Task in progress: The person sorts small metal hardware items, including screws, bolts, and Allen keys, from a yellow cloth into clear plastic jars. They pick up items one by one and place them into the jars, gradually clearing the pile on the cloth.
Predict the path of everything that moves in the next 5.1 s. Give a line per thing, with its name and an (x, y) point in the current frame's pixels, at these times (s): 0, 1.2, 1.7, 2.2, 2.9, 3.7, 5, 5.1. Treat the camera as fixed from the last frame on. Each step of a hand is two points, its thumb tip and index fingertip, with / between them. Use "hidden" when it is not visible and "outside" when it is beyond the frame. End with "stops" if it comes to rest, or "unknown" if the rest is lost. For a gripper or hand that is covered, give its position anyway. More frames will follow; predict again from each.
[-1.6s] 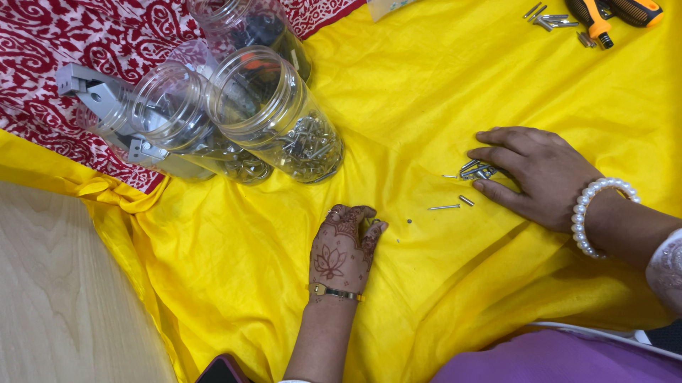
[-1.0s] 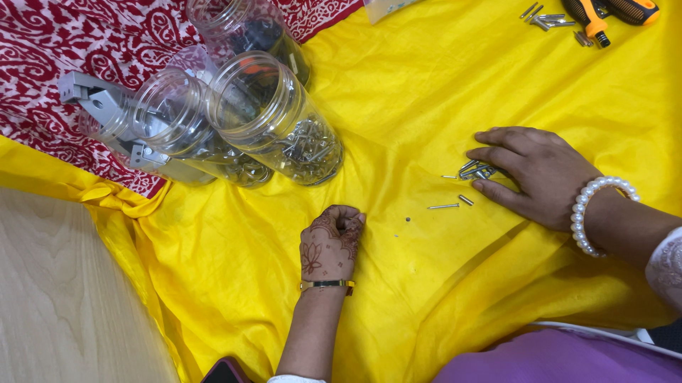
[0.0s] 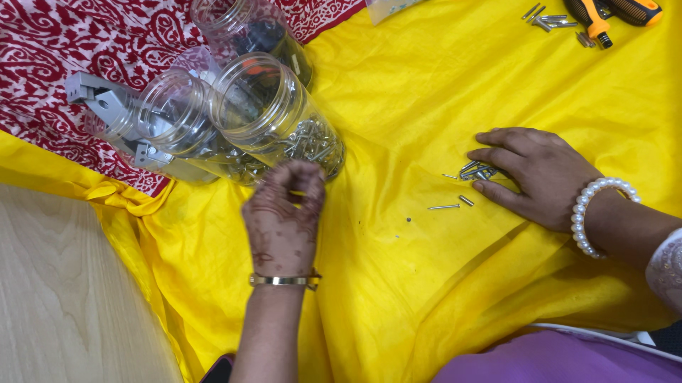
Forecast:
long thin silver screw: (444, 207) (444, 207) (444, 207) (444, 207) (444, 207) (444, 195) (274, 64) hidden
left hand: (320, 184)/(315, 172) (410, 225)/(406, 218) (409, 222)/(409, 215) (342, 149)/(337, 134) (414, 183)/(410, 173) (443, 201)/(434, 197) (271, 81)/(274, 62) (270, 79)/(272, 63)

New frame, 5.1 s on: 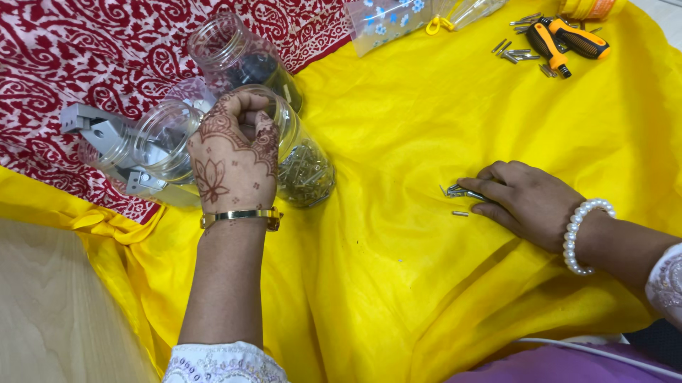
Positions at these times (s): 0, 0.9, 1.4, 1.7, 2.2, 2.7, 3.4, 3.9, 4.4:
small silver screw: hidden hidden hidden hidden hidden (445, 159) (261, 93) hidden hidden
bunch of silver screws and bolts: (462, 191) (462, 191) (499, 193) (469, 208) (449, 208) (449, 208) (449, 208) (449, 208) hidden
left hand: (264, 116)/(266, 102) (498, 204)/(493, 167) (480, 203)/(480, 182) (461, 200)/(470, 189) (451, 201)/(456, 196) (426, 163)/(438, 151) (254, 102)/(252, 91) (330, 114)/(333, 89) (484, 212)/(483, 187)
right hand: (474, 211)/(460, 183) (487, 227)/(486, 169) (485, 224)/(487, 161) (484, 225)/(486, 163) (483, 224)/(480, 165) (482, 224)/(479, 165) unknown

